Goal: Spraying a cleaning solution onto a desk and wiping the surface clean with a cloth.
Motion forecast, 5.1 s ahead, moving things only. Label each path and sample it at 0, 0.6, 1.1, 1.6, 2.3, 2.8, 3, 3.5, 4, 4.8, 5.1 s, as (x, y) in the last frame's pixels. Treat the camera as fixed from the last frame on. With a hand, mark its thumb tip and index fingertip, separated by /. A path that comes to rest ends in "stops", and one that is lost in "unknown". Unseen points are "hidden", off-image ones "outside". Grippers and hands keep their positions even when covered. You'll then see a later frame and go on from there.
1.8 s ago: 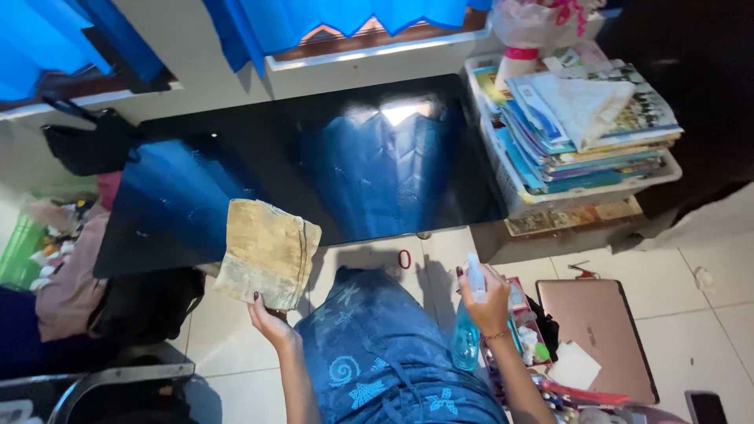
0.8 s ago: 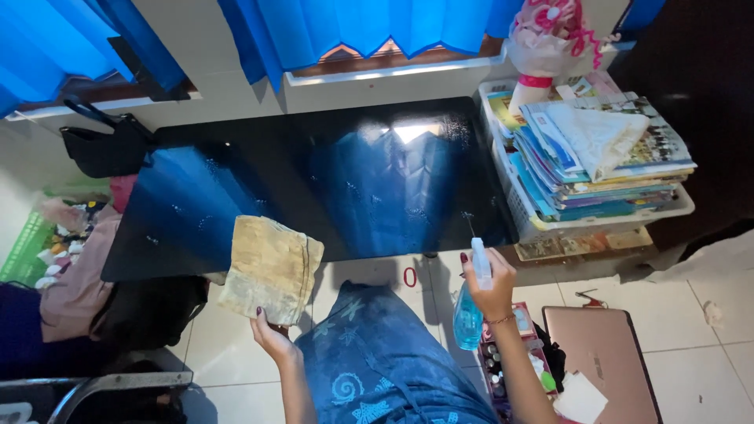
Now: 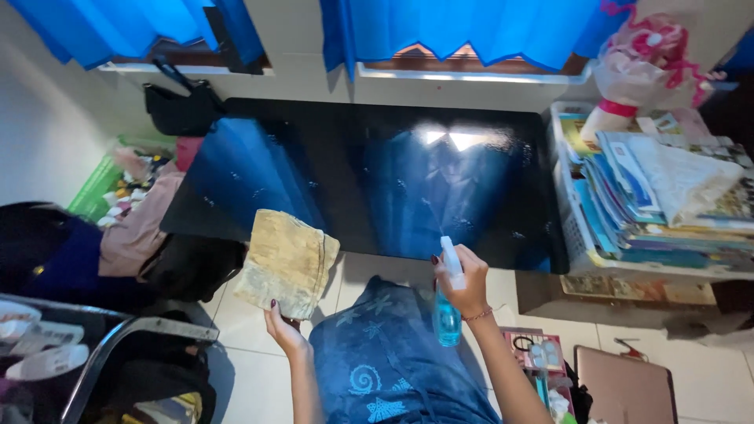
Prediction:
stained yellowish cloth: (287, 263) (260, 278) (235, 297) (219, 308) (217, 302) (225, 285) (246, 266) (319, 223) (321, 210) (249, 167) (209, 165)
blue spray bottle with white nozzle: (449, 298) (404, 298) (344, 299) (306, 298) (291, 311) stops
left hand: (274, 304)/(272, 294) (250, 323)/(250, 313) (229, 335)/(224, 334) (212, 351)/(213, 343) (207, 342)/(208, 334) (222, 325)/(232, 327) (254, 310)/(255, 304) (317, 268)/(314, 259) (317, 242)/(325, 240) (213, 228)/(238, 228) (192, 228)/(218, 226)
right hand: (437, 261)/(438, 261) (371, 268)/(378, 261) (307, 283)/(317, 283) (270, 295)/(272, 279) (276, 314)/(275, 299) (271, 286)/(281, 300) (257, 275)/(256, 263) (272, 240)/(296, 202) (281, 210)/(294, 186) (214, 178)/(223, 155) (174, 178)/(180, 154)

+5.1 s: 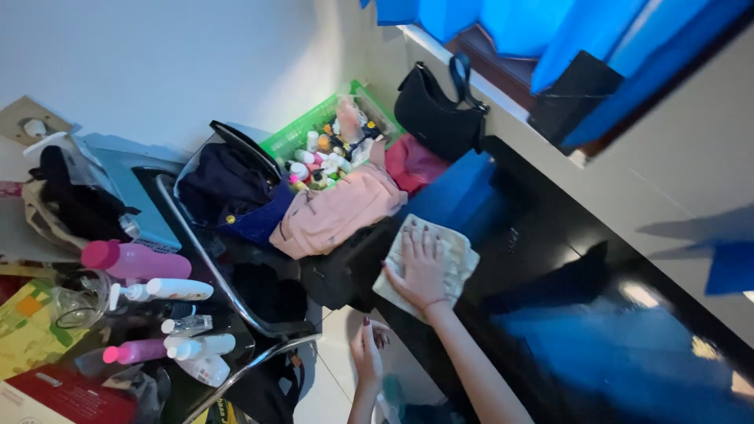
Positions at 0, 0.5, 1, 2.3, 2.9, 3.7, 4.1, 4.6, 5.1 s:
stained yellowish cloth: (426, 267) (391, 273) (425, 287) (369, 297) (433, 285) (421, 296) (395, 289) (417, 311) (408, 287)
left hand: (366, 322)/(389, 331) (343, 321)/(366, 324) (334, 333)/(357, 335) (328, 370)/(352, 369) (342, 366)/(343, 347) (347, 366)/(343, 341) (346, 376)/(342, 351) (350, 376)/(346, 352) (355, 375)/(350, 351)
right hand: (385, 261)/(405, 227) (348, 286)/(357, 245) (388, 275)/(402, 246) (328, 303)/(329, 271) (396, 274)/(401, 244) (384, 295)/(384, 262) (355, 286)/(358, 252) (386, 309)/(383, 277) (370, 281)/(373, 249)

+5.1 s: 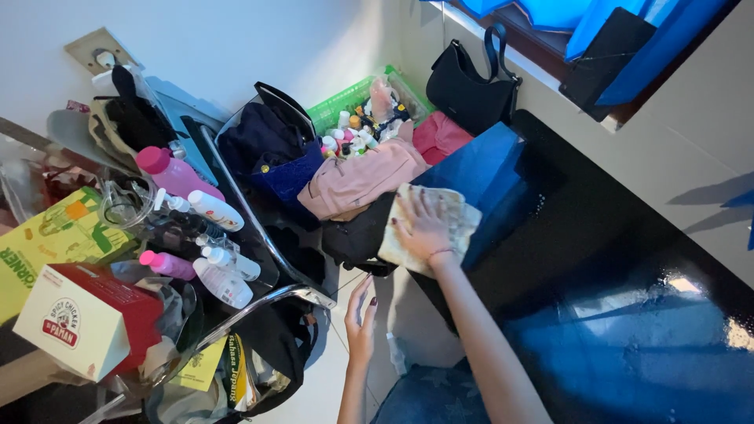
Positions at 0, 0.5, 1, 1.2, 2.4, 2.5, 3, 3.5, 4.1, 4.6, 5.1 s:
stained yellowish cloth: (430, 230) (420, 249) (437, 233) (422, 235) (467, 220) (447, 219) (469, 245) (543, 225) (441, 218) (518, 236) (551, 206)
left hand: (373, 301)/(370, 279) (375, 303)/(371, 280) (371, 303)/(368, 283) (372, 302)/(368, 280) (391, 289)/(391, 271) (388, 290)/(388, 271) (393, 283)/(395, 266) (415, 270)/(418, 253) (409, 281)/(412, 266) (405, 285)/(408, 270) (415, 276)/(420, 265)
right hand: (393, 219)/(398, 191) (385, 247)/(384, 217) (401, 223)/(403, 198) (383, 228)/(387, 200) (432, 205)/(439, 182) (412, 207)/(417, 181) (437, 239)/(439, 208) (511, 203)/(522, 182) (403, 208)/(406, 180) (489, 229)/(495, 197) (518, 181)/(532, 164)

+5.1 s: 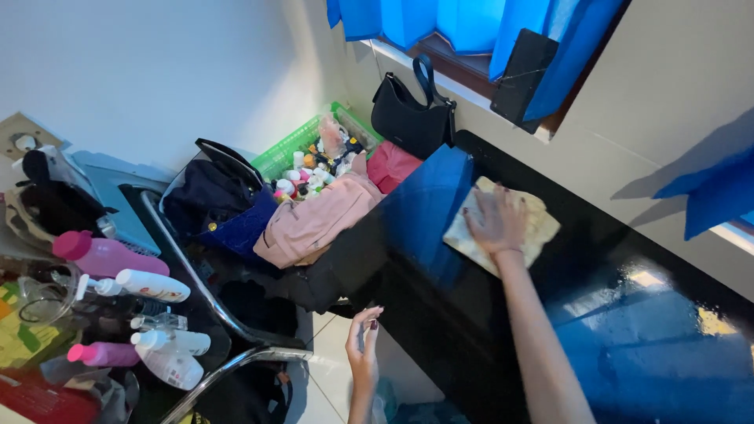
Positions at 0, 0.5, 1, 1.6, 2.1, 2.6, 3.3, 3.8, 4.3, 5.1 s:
stained yellowish cloth: (501, 226) (380, 250) (382, 248) (516, 234) (419, 245) (391, 267) (518, 245) (404, 254) (392, 239) (464, 173)
left hand: (373, 323)/(378, 309) (357, 327)/(362, 314) (347, 325)/(351, 311) (357, 322)/(363, 311) (351, 329)/(359, 318) (348, 330)/(354, 319) (362, 329)/(371, 319) (354, 330)/(359, 317) (350, 308)/(354, 294) (354, 280)/(360, 271)
right hand: (464, 207)/(476, 187) (343, 245)/(342, 217) (347, 247)/(345, 218) (484, 213)/(501, 191) (385, 235)/(394, 206) (358, 268)/(355, 236) (483, 229)/(497, 202) (370, 250)/(376, 219) (357, 235)/(357, 206) (434, 161)/(442, 141)

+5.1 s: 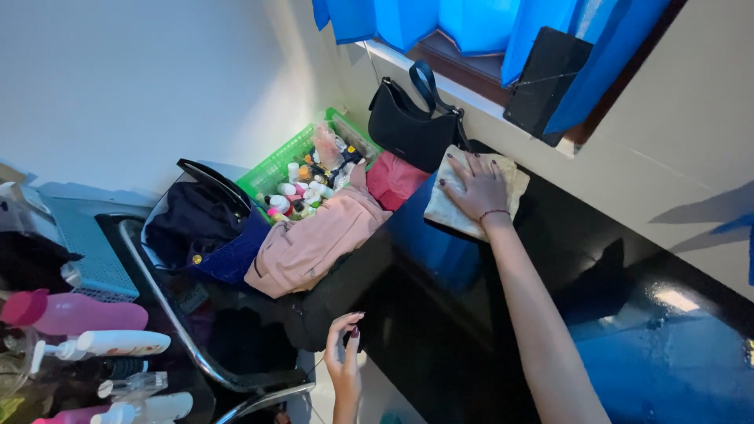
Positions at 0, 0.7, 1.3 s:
stained yellowish cloth: (476, 194) (501, 228) (448, 233)
left hand: (353, 329)/(360, 317) (375, 347)/(381, 332) (376, 345)/(382, 331)
right hand: (441, 182)/(450, 157) (463, 213)/(477, 186) (416, 224)/(421, 191)

